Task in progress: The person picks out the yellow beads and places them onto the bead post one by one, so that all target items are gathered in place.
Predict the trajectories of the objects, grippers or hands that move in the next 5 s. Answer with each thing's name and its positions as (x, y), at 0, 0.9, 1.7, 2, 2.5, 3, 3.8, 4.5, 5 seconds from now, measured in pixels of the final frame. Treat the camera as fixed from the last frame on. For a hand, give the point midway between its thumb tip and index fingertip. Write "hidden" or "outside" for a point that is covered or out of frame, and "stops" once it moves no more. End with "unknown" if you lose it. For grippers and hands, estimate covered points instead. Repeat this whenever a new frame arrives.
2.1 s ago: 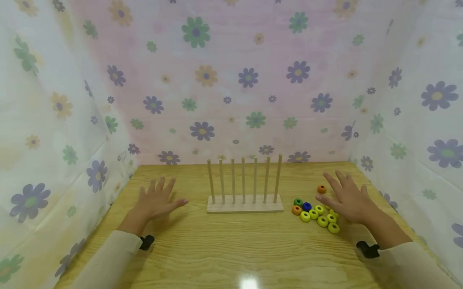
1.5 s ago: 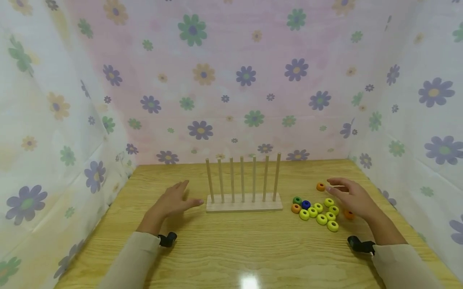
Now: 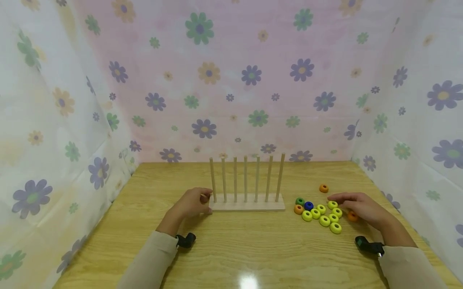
yellow bead: (333, 205) (332, 204) (331, 203) (331, 201) (324, 194) (316, 188) (304, 180) (295, 176) (289, 173)
right hand: (339, 200) (337, 203) (336, 203) (335, 201) (328, 194) (321, 190) (309, 181) (300, 178) (294, 175)

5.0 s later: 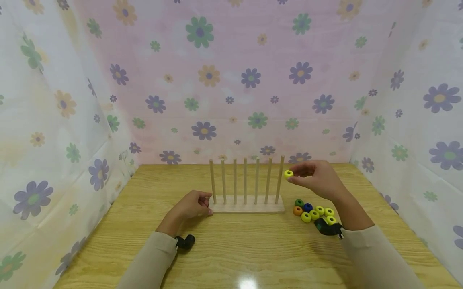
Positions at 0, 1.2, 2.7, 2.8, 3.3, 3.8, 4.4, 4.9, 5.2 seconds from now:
yellow bead: (289, 174) (268, 168) (241, 165) (239, 164) (234, 163) (226, 164) (219, 163) (214, 161) (213, 159)
right hand: (293, 176) (273, 171) (245, 167) (243, 167) (237, 166) (230, 166) (223, 165) (217, 163) (216, 161)

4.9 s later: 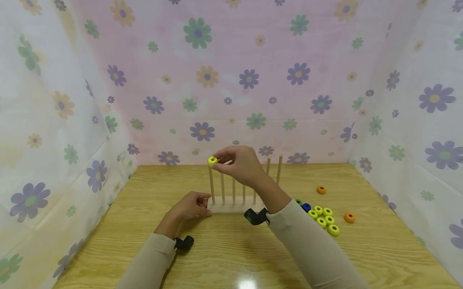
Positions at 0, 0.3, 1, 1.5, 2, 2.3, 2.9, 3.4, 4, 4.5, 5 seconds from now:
yellow bead: (213, 161) (211, 159) (209, 158) (209, 159) (209, 160) (209, 160) (208, 160) (208, 161) (209, 162) (208, 165) (214, 203)

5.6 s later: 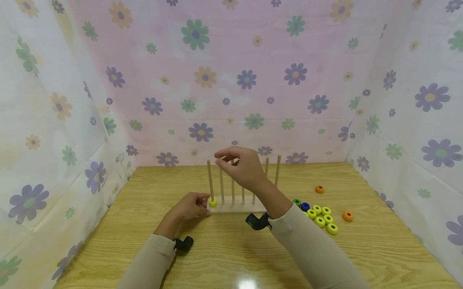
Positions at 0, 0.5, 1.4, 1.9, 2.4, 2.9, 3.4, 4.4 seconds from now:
right hand: (219, 159) (230, 168) (254, 182) (266, 188) (287, 190) (309, 190) (316, 200) (319, 207)

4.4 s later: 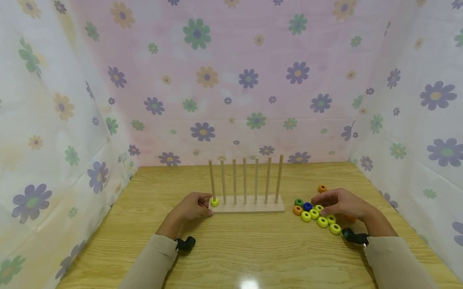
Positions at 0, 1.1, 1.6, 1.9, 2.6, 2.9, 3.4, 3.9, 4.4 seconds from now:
yellow bead: (319, 209) (318, 208) (317, 207) (318, 206) (314, 198) (313, 194) (309, 187) (305, 178) (297, 172)
right hand: (322, 207) (322, 209) (320, 207) (320, 205) (318, 199) (317, 195) (313, 189) (308, 180) (300, 174)

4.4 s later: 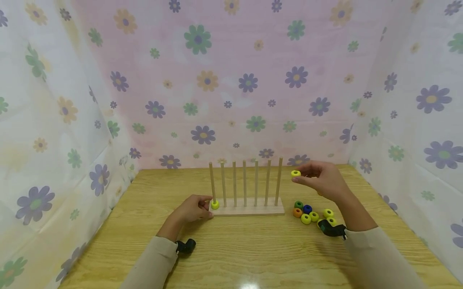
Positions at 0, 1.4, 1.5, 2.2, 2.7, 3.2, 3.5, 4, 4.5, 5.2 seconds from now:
yellow bead: (296, 174) (269, 167) (267, 166) (257, 165) (248, 165) (239, 164) (236, 165) (228, 164) (220, 162) (213, 162)
right hand: (300, 176) (274, 170) (272, 170) (261, 168) (252, 168) (243, 168) (238, 167) (232, 166) (224, 164) (216, 163)

